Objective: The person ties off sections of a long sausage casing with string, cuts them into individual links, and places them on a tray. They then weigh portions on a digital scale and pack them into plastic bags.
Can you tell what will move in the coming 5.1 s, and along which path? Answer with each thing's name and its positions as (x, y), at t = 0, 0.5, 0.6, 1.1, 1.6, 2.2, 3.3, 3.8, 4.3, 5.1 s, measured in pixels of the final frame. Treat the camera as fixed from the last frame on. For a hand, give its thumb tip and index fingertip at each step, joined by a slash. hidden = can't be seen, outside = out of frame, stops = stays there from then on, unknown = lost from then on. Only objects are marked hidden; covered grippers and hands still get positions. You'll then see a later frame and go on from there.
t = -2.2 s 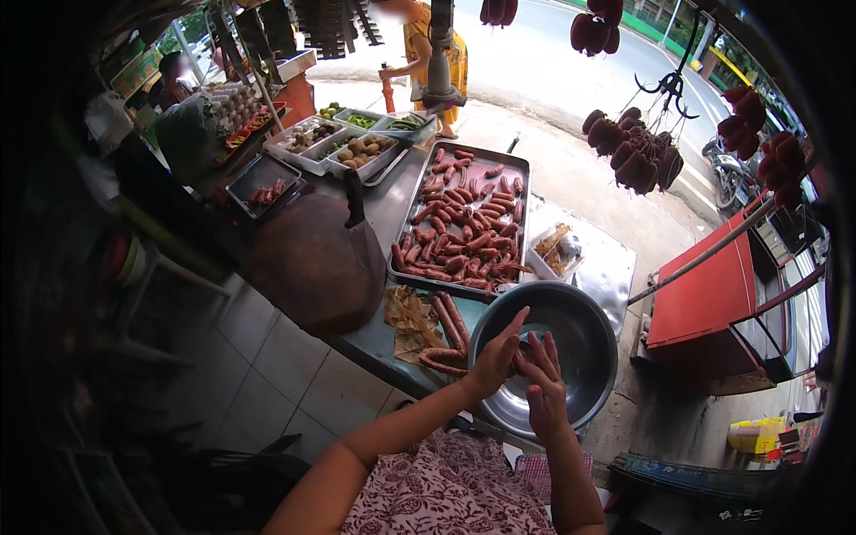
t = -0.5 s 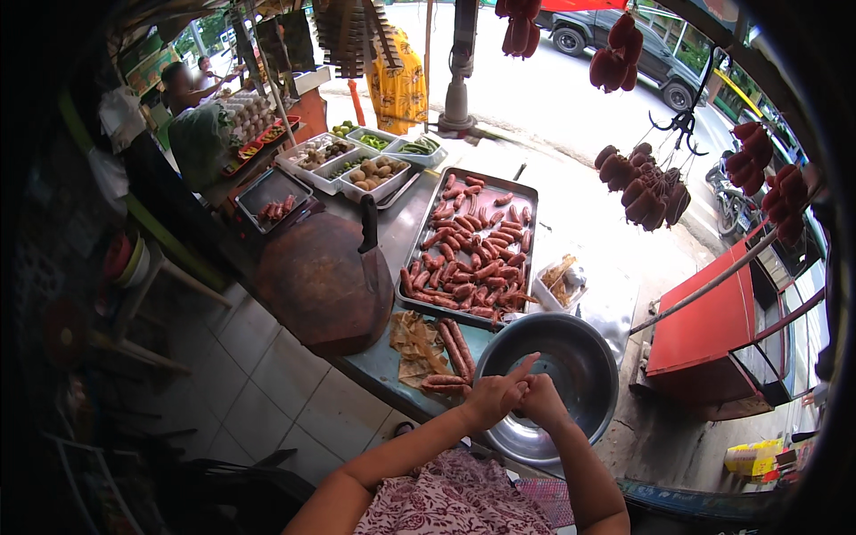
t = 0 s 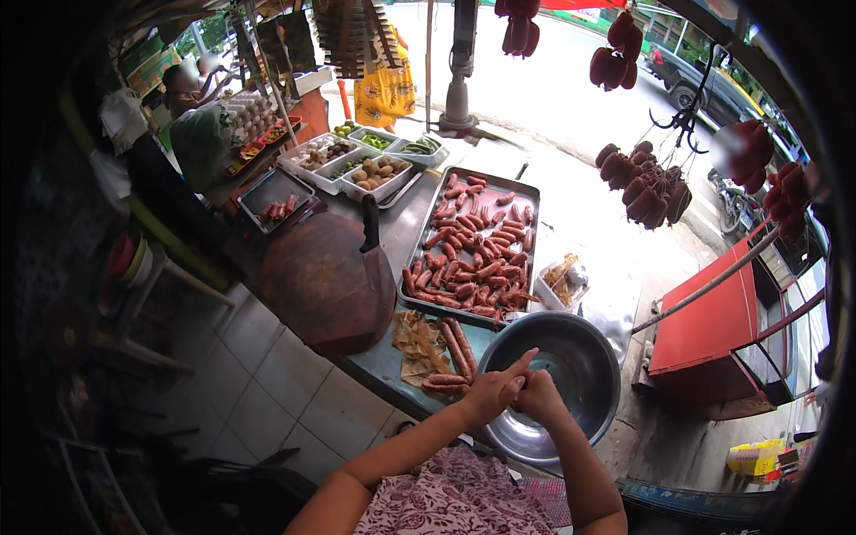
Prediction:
small metal stuffing funnel: hidden hidden hidden hidden hidden hidden (310, 383) (433, 362) (462, 368) (497, 375)
long stuffed sausage casing: (443, 383) (447, 383) (448, 381) (452, 378) (453, 377) (460, 367) (436, 374) (448, 375) (452, 386) (471, 378)
left hand: (521, 381)/(531, 347) (517, 379)/(526, 351) (516, 378)/(527, 347) (508, 375)/(519, 345) (507, 378)/(514, 354) (497, 365)/(508, 334) (296, 333)/(340, 281) (420, 340)/(437, 307) (447, 356)/(457, 330) (479, 393)/(484, 368)
right hand: (506, 392)/(510, 391) (502, 390)/(508, 392) (504, 391)/(509, 390) (496, 392)/(499, 389) (496, 389)/(501, 389) (481, 376)/(487, 377) (388, 385)/(389, 379) (447, 368)/(454, 354) (435, 376)/(445, 374) (489, 373)/(487, 373)

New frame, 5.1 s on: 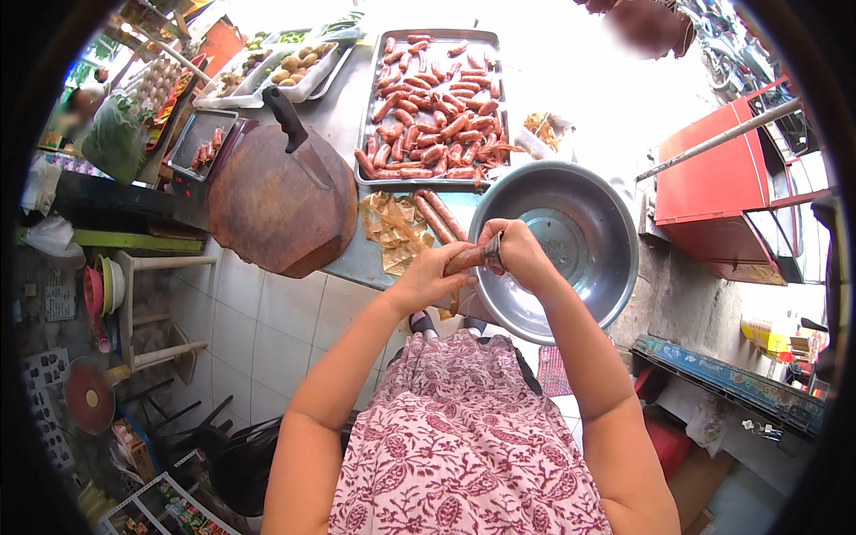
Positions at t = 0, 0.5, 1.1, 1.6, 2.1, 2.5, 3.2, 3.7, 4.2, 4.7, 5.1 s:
small metal stuffing funnel: (490, 253) (512, 251) (514, 252) (533, 249) (567, 250) (532, 268) (524, 283) stops
long stuffed sausage casing: (457, 265) (464, 260) (456, 248) (456, 245) (452, 240) (437, 287) (446, 285) (426, 290) stops
thin white string: hidden hidden hidden hidden hidden hidden (529, 146) (524, 122) (396, 184) (432, 215) (436, 249)
left hand: (474, 277)/(473, 244) (491, 274)/(481, 269) (503, 277)/(494, 275) (504, 276)/(498, 266) (491, 262)/(489, 251) (424, 198)/(422, 217) (439, 195)/(430, 188) (513, 150)/(514, 152) (331, 206)/(338, 223) (357, 246)/(372, 252) (326, 228)/(336, 229)
right hand: (480, 249)/(479, 250) (510, 254)/(500, 255) (513, 257)/(510, 256) (529, 254)/(521, 251) (558, 255)/(558, 253) (542, 270)/(535, 265) (532, 156)/(532, 160) (539, 96)/(536, 101) (609, 119)/(611, 119) (519, 187)/(514, 169) (382, 275)/(380, 276)

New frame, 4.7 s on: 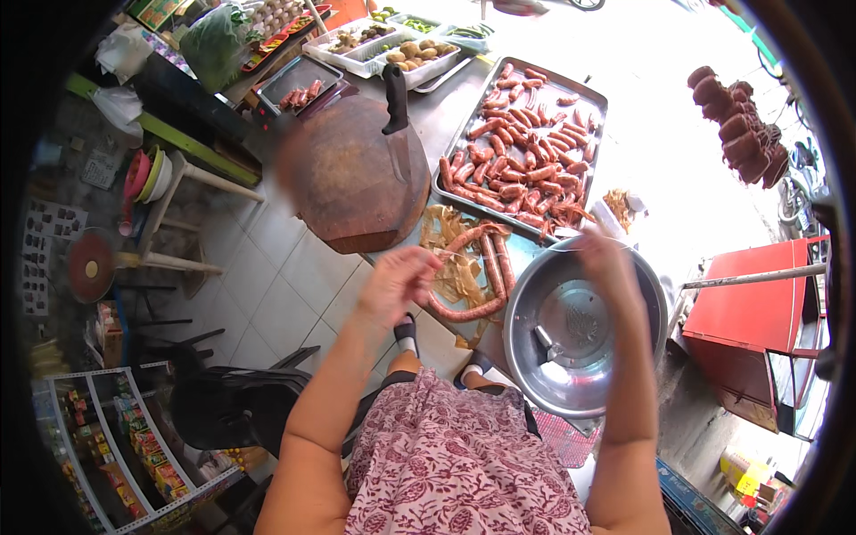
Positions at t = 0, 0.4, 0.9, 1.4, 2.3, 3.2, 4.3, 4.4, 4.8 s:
thin white string: (495, 249) (487, 282) (474, 283) (490, 284) (515, 281) (522, 290) stops
left hand: (416, 249)/(427, 261) (390, 218)/(399, 224) (409, 225)/(419, 234) (440, 242)/(449, 252) (456, 264)/(466, 255) (456, 273)/(473, 257) (461, 251)/(466, 254) (464, 250)/(471, 250) (459, 239)/(475, 249)
right hand: (580, 255)/(582, 236) (426, 285)/(423, 285) (475, 317)/(478, 320) (444, 291)/(445, 291) (459, 257)/(456, 260) (473, 267)/(473, 269) (468, 261)/(472, 256) (472, 258)/(475, 254) (470, 265)/(468, 255)

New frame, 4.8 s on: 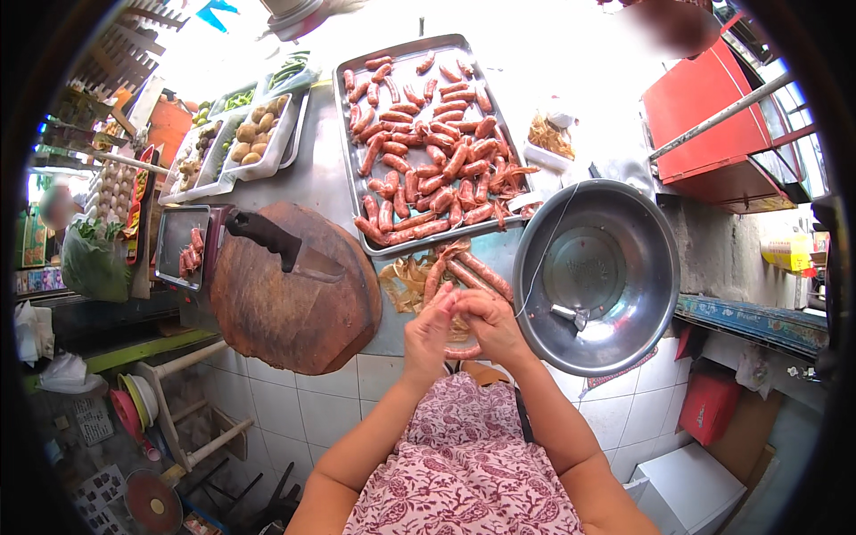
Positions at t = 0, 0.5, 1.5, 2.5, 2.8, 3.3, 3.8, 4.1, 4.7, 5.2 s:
long stuffed sausage casing: (463, 353) (463, 353) (463, 353) (463, 353) (463, 353) (492, 322) (468, 342) (460, 353) (434, 395) (416, 428)
thin white string: (526, 302) (521, 309) (518, 312) (517, 316) (521, 317) (520, 320) (528, 306) (533, 298) (421, 334) (435, 333)
short sausage link: hidden hidden hidden (559, 258) (552, 284) stops
short sausage link: hidden hidden hidden (428, 180) (424, 172) (576, 281) stops
left hand: (434, 305)/(454, 298) (450, 206)/(444, 193) (418, 209)/(405, 224) (545, 250)/(548, 241) (428, 170)/(416, 158) (441, 270)/(440, 255) (446, 290)/(442, 279) (445, 306)/(436, 292) (413, 323)/(428, 317) (421, 343)/(438, 343)
right hand: (460, 315)/(451, 309) (443, 375)/(444, 369) (461, 361)/(461, 359) (452, 357)/(449, 354) (454, 360)/(451, 356) (456, 362)/(457, 359) (457, 281)/(457, 258) (447, 287)/(445, 283) (433, 320)/(433, 318) (444, 335)/(438, 331)

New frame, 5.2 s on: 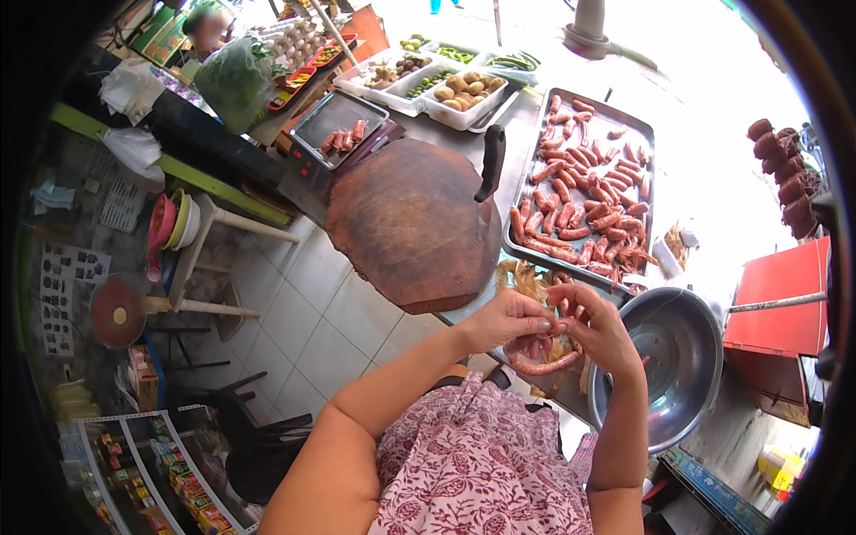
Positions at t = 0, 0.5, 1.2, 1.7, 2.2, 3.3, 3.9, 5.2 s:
long stuffed sausage casing: (543, 368) (556, 359) (476, 287) (463, 281) (460, 274) (460, 274) (460, 274) (463, 284)
thin white string: (556, 321) (535, 303) (476, 241) (567, 305) (492, 303) (531, 296) (574, 332) (559, 324)
left hand: (544, 321)/(552, 330) (496, 293)/(502, 307) (453, 229)/(454, 234) (447, 258)/(459, 237) (443, 281)/(433, 295) (522, 268)/(542, 276) (522, 317)/(539, 309) (473, 287)/(483, 307)
right hand: (561, 326)/(560, 320) (596, 287)/(592, 286) (520, 251)/(521, 245) (493, 279)/(493, 275) (533, 316)/(535, 318) (532, 307)/(528, 303) (518, 307)/(524, 309) (481, 323)/(473, 316)

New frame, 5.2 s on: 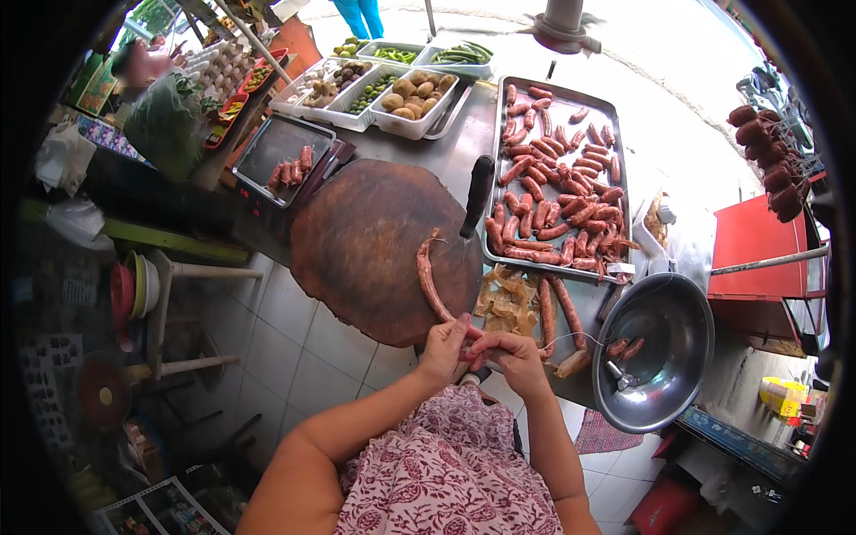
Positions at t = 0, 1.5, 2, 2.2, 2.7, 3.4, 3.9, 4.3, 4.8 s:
long stuffed sausage casing: (457, 322) (526, 360) (524, 357) (529, 347) (473, 349) (449, 338) (441, 314) (466, 331) (476, 333)
thin white string: (559, 340) (602, 348) (571, 318) (537, 341) (496, 343) (562, 353) (445, 312) (549, 315) (520, 305)
left hand: (465, 317)/(478, 333) (514, 333)/(508, 346) (508, 330)/(488, 351) (515, 345)/(497, 364) (458, 347)/(444, 367) (447, 310)/(434, 317) (438, 293)/(432, 294) (449, 304)/(436, 309) (453, 305)/(442, 323)
right hand: (482, 354)/(473, 349) (530, 324)/(530, 305) (548, 336)/(551, 301) (530, 360)/(521, 326) (486, 368)/(469, 332) (465, 334)/(458, 319) (444, 327)/(443, 315) (536, 286)/(524, 291) (581, 280)/(575, 282)

